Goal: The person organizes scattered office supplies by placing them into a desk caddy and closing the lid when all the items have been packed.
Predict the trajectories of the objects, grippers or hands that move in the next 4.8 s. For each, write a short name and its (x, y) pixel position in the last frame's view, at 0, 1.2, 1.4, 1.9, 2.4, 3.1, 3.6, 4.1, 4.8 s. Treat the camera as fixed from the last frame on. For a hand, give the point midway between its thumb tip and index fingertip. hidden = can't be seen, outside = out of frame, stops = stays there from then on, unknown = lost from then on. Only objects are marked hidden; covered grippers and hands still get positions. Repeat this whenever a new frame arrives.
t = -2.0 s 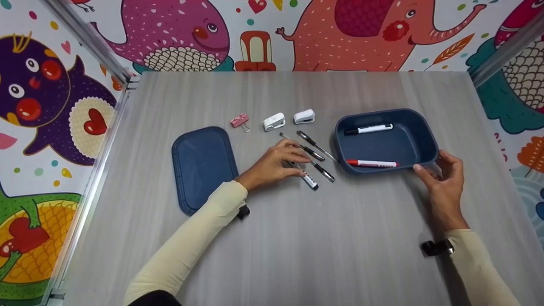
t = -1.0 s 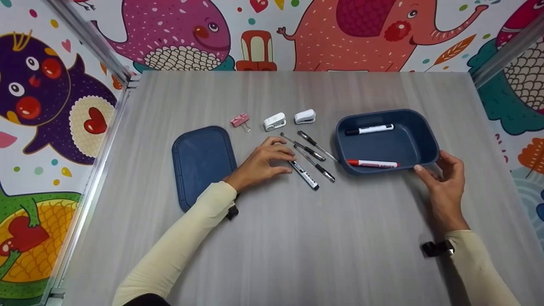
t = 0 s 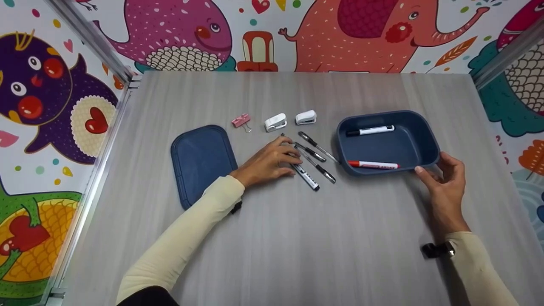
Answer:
white marker with black cap: (303, 175) (304, 175) (304, 173) (305, 170) (308, 167) (310, 161) (314, 157) (324, 156) (337, 150)
left hand: (298, 172) (299, 174) (298, 172) (300, 172) (302, 169) (305, 165) (311, 162) (320, 161) (332, 156)

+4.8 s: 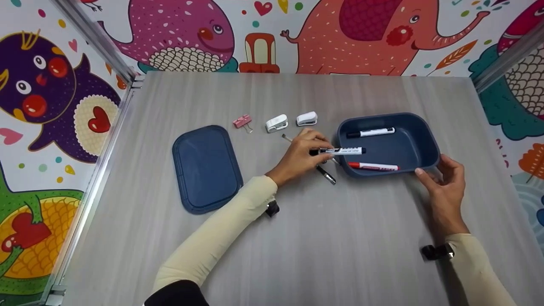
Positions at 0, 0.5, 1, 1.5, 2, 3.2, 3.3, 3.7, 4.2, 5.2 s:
white marker with black cap: (337, 151) (348, 152) (353, 150) (365, 151) (373, 148) (393, 154) (391, 154) (389, 156) (381, 170) (380, 169)
white marker with red cap: (374, 167) (374, 167) (374, 167) (374, 167) (374, 167) (374, 167) (374, 167) (374, 167) (385, 163) (373, 157)
left hand: (333, 157) (343, 157) (349, 157) (360, 157) (367, 154) (385, 158) (384, 158) (383, 160) (384, 163) (386, 164)

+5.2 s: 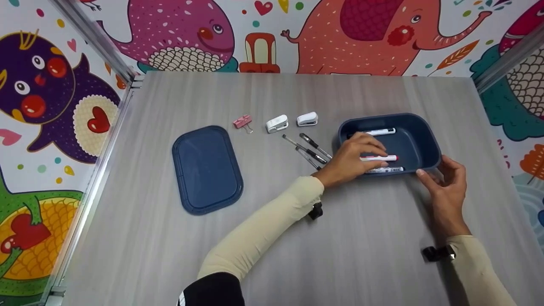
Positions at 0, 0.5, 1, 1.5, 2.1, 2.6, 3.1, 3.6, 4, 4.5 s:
left hand: (386, 165) (381, 169) (377, 171) (371, 172) (360, 173) (350, 172) (336, 171) (327, 170) (325, 170) (320, 172)

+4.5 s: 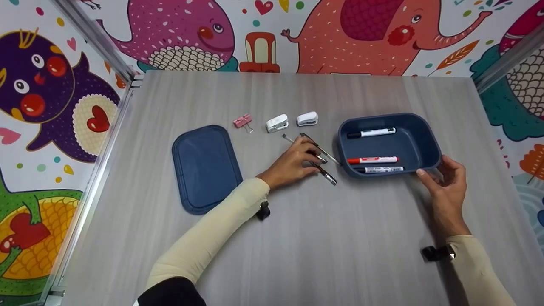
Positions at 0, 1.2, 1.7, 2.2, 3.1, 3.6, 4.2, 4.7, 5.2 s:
clear pen with black cap: (320, 169) (318, 169) (323, 171) (324, 163) (329, 154) (348, 152) (358, 152) (368, 151) (377, 151)
left hand: (320, 171) (315, 172) (319, 174) (321, 168) (329, 159) (343, 157) (356, 156) (365, 156) (373, 156)

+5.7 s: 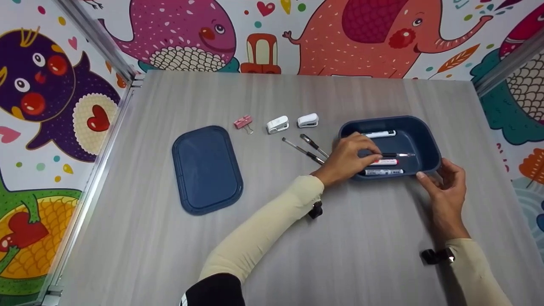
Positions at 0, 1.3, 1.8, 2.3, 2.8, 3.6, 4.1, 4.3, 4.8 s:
left hand: (381, 160) (386, 157) (386, 160) (389, 157) (394, 156) (374, 159) (354, 158) (346, 158) (330, 157)

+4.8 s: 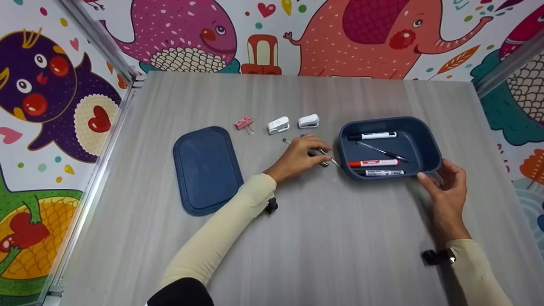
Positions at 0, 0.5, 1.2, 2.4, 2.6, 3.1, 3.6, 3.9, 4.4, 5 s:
clear pen with black cap: (306, 153) (306, 153) (306, 153) (306, 152) (307, 154) (308, 158) (307, 154) (307, 155) (313, 153) (326, 151)
left hand: (330, 158) (318, 156) (310, 153) (303, 154) (303, 156) (301, 161) (301, 159) (302, 159) (307, 157) (320, 156)

